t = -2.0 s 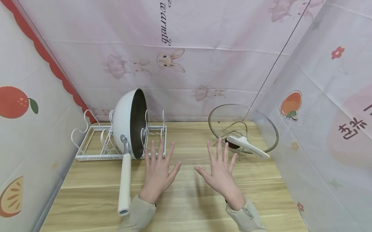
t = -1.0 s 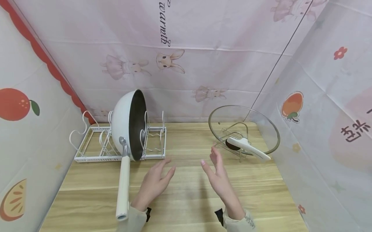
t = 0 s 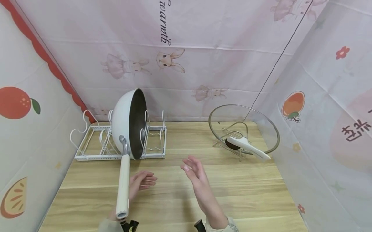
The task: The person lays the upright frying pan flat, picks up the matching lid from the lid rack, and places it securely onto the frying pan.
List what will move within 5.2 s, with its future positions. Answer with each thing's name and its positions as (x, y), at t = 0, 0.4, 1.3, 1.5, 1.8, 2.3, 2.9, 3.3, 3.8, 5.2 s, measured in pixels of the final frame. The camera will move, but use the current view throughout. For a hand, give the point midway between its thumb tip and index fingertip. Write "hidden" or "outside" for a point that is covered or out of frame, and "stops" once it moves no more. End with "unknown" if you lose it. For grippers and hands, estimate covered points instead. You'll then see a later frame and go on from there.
left hand: (148, 173) (140, 171) (120, 159) (121, 157) (124, 156) (126, 154) (128, 154) (127, 155) (128, 156) (129, 157)
right hand: (184, 161) (174, 165) (146, 177) (135, 185) (123, 187) (114, 193) (112, 193) (111, 195) (111, 197) (115, 201)

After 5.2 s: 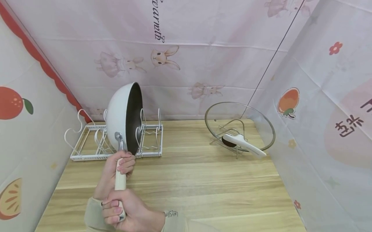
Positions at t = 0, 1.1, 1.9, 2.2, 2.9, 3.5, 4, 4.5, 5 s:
white frying pan with dark interior: (124, 120) (121, 115) (118, 109) (116, 107) (114, 101) (116, 98) (120, 96) stops
left hand: (123, 156) (124, 155) (123, 156) (123, 155) (122, 155) (124, 153) (127, 153) (128, 151) (129, 149)
right hand: (108, 201) (109, 208) (109, 215) (109, 218) stops

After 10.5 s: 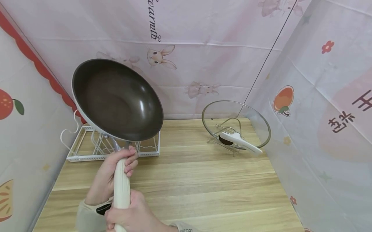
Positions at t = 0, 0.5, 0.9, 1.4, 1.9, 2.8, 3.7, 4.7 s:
left hand: (131, 152) (133, 151) (128, 147) (129, 151) (127, 153) (126, 153) (122, 152) (117, 153)
right hand: (106, 218) (106, 218) (104, 216) (104, 217) (101, 216) (100, 216) (94, 218) (126, 199)

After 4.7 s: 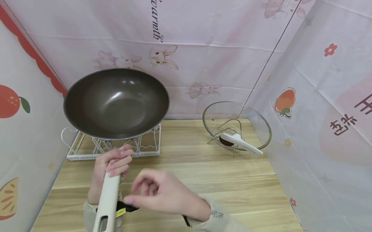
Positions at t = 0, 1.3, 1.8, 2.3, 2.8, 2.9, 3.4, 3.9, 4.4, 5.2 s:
white frying pan with dark interior: (117, 104) (121, 103) (126, 104) (128, 103) (134, 101) (135, 101) (141, 101) (149, 103) (160, 107) (175, 116)
left hand: (120, 152) (119, 150) (122, 151) (120, 150) (122, 145) (122, 145) (117, 147) (118, 148) (125, 149) (130, 152)
right hand: (128, 198) (169, 90) (170, 94) (174, 96) (181, 99) (182, 99) (186, 101) (194, 107) (204, 114) (216, 132)

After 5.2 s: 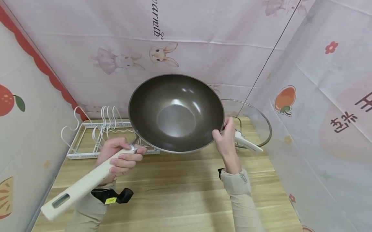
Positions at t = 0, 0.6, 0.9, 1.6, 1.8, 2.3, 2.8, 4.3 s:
white frying pan with dark interior: (176, 113) (185, 124) (189, 131) (192, 144) (193, 148) (194, 154) (194, 158) (193, 159)
left hand: (132, 150) (140, 157) (141, 163) (143, 173) (145, 176) (145, 182) (149, 182) (154, 176)
right hand: (217, 130) (224, 145) (226, 152) (227, 167) (227, 171) (228, 177) (225, 179) (219, 178)

